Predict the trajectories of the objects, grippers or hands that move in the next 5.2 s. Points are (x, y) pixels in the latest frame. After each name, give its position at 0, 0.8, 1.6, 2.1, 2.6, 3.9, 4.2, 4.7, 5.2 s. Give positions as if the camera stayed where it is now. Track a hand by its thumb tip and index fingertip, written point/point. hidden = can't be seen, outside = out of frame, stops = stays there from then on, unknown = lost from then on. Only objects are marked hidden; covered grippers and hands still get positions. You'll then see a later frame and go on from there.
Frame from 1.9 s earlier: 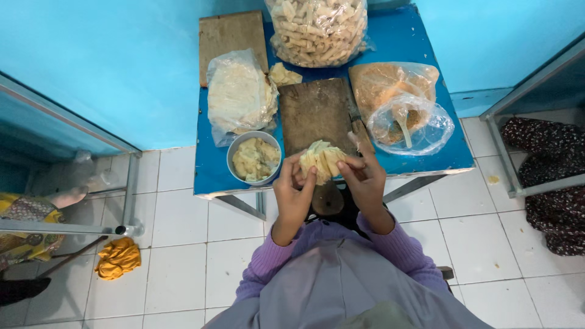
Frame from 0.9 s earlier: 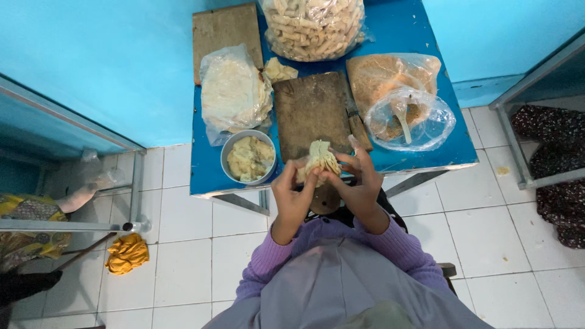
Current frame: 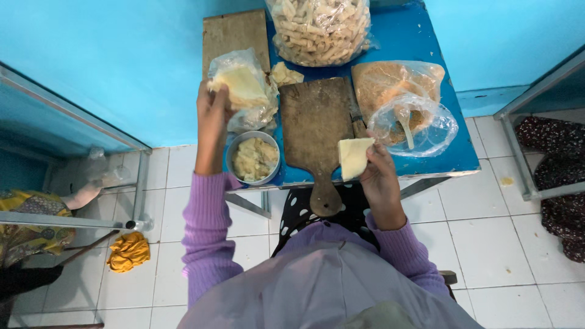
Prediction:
stack of pale yellow wrappers: (354, 156) (288, 155) (297, 175) (296, 178) (287, 173) (285, 173) (285, 174) (290, 176) (294, 180)
stack of pale yellow wrappers: (236, 84) (200, 98) stops
thin pale wrapper sheet: hidden hidden hidden (307, 161) hidden (290, 115) stops
left hand: (225, 84)/(223, 75) (294, 176)/(287, 153) (285, 177)/(296, 174) (281, 177)/(294, 172) (291, 185)/(291, 174) (284, 186)/(292, 174) (287, 185)/(292, 174) (290, 183)/(293, 172) (284, 186)/(289, 172)
right hand: (372, 150)/(367, 132) (288, 179)/(304, 159) (309, 173)/(319, 142) (316, 166)/(325, 151) (293, 195)/(296, 174) (290, 193)/(287, 173) (294, 193)/(293, 168) (302, 185)/(297, 152) (313, 108)/(309, 99)

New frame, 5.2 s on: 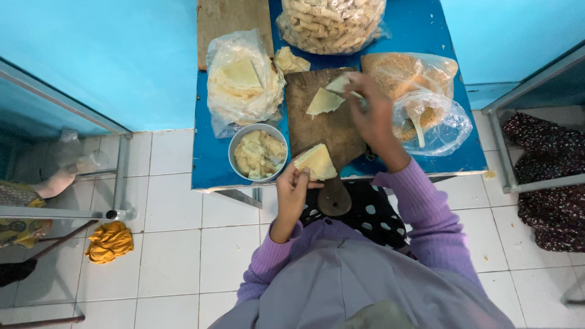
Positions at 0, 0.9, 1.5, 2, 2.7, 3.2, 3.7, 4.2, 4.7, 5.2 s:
thin pale wrapper sheet: (339, 85) (317, 108) (317, 108) (317, 108) hidden hidden hidden hidden hidden hidden
thin pale wrapper sheet: hidden hidden hidden hidden hidden hidden hidden hidden (361, 118) (338, 118)
left hand: (307, 168)/(312, 155) (311, 168)/(315, 158) (310, 168)/(312, 158) (307, 168)/(310, 156) (303, 167)/(310, 153) (313, 169)/(319, 158) (319, 168)/(320, 159) (316, 165)/(316, 150) (304, 166)/(311, 158) (311, 163)/(318, 156)
right hand: (347, 93)/(347, 84) (319, 171)/(315, 148) (331, 115)/(324, 91) (341, 121)/(326, 100) (328, 107)/(313, 83) (324, 170)/(326, 150) (328, 167)/(331, 141) (325, 171)/(334, 138) (368, 115)/(375, 96) (340, 128)/(340, 112)

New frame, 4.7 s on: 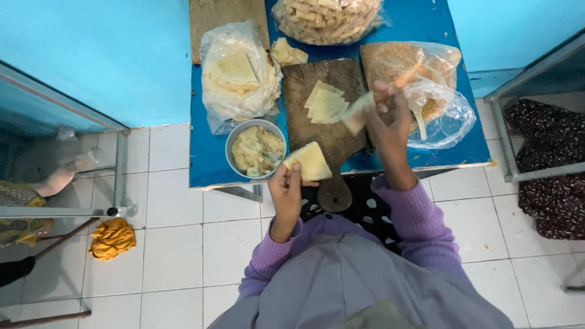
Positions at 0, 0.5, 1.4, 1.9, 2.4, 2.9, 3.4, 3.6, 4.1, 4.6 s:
stack of pale yellow wrappers: (310, 162) (317, 159) (325, 154) (315, 156) (319, 154) (325, 150) (321, 157) (321, 158) (320, 157) (328, 153)
thin pale wrapper sheet: (357, 112) (332, 113) (338, 116) hidden hidden hidden hidden hidden hidden hidden
thin pale wrapper sheet: hidden hidden hidden hidden hidden hidden (361, 101) (348, 124) (345, 135) (348, 134)
left hand: (297, 165)/(304, 156) (305, 162)/(312, 154) (309, 162)/(321, 155) (299, 164)/(310, 154) (305, 162)/(316, 156) (320, 162)/(322, 145) (312, 161)/(315, 148) (312, 162)/(314, 147) (309, 162)/(313, 149) (322, 167)/(325, 147)
right hand: (365, 108)/(373, 87) (336, 123)/(335, 106) (342, 145)/(345, 121) (342, 121)/(339, 105) (337, 148)/(343, 129) (334, 159)/(336, 140) (366, 111)/(372, 96) (347, 132)/(346, 118) (346, 148)/(347, 133) (337, 162)/(341, 145)

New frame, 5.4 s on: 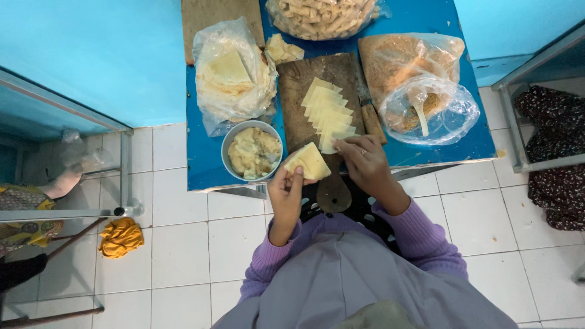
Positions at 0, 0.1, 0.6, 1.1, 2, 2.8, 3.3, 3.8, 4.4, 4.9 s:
round bowl of pale paste: (252, 151) (252, 151) (252, 151) (252, 151) (261, 156) (262, 158) (257, 157) stops
stack of pale yellow wrappers: (309, 163) (309, 162) (314, 163) (234, 63) stops
left hand: (299, 167)/(301, 152) (300, 166)/(301, 151) (309, 169)/(307, 151) (256, 169)/(221, 155) (287, 170)/(241, 162) (290, 175)/(246, 163) (285, 172)/(244, 164) (282, 171)/(240, 162) (282, 171)/(240, 162) (285, 174)/(248, 166)
right hand: (344, 152)/(336, 140) (345, 153)/(336, 141) (325, 170)/(322, 130) (256, 69)/(249, 22) (298, 164)/(281, 162) (302, 165)/(290, 159) (303, 161)/(286, 158) (299, 158)/(277, 156) (302, 164)/(277, 153) (285, 170)/(272, 159)

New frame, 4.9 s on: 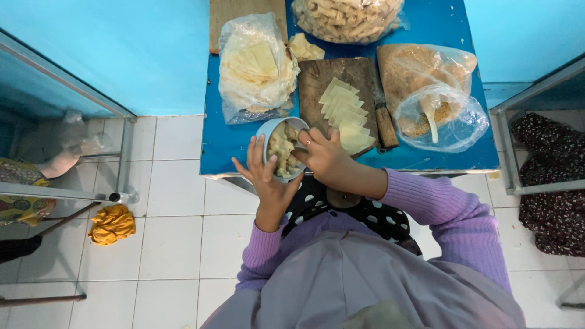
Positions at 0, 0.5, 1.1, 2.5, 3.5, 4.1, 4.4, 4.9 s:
left hand: (305, 167)/(275, 154) (306, 166)/(275, 155) (305, 165)/(267, 153) (349, 154)/(353, 143) (352, 153)/(354, 137) (351, 155)/(356, 142) stops
right hand: (305, 163)/(294, 152) (320, 160)/(306, 163) (327, 160)/(308, 163) (386, 134)/(374, 120) (377, 130)/(364, 119) (372, 144)/(352, 130) (370, 137)/(359, 123) (376, 139)/(350, 134)

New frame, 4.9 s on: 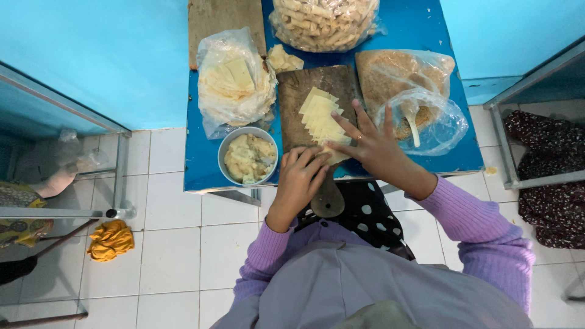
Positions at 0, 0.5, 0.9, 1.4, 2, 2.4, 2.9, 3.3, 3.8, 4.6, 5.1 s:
left hand: (326, 168)/(330, 154) (326, 168)/(330, 154) (324, 161)/(323, 145) (321, 148)/(318, 133) (320, 149)/(318, 133) (321, 148)/(317, 131) (321, 140)/(316, 123) stops
right hand: (356, 147)/(327, 144) (350, 135)/(328, 130) (351, 125)/(333, 115) (344, 127)/(330, 117) (348, 127)/(329, 122) (350, 124)/(329, 110) (346, 131)/(333, 114) (341, 123)/(322, 115) (344, 127)/(317, 120) (341, 121)/(317, 106) (335, 108)/(324, 93)

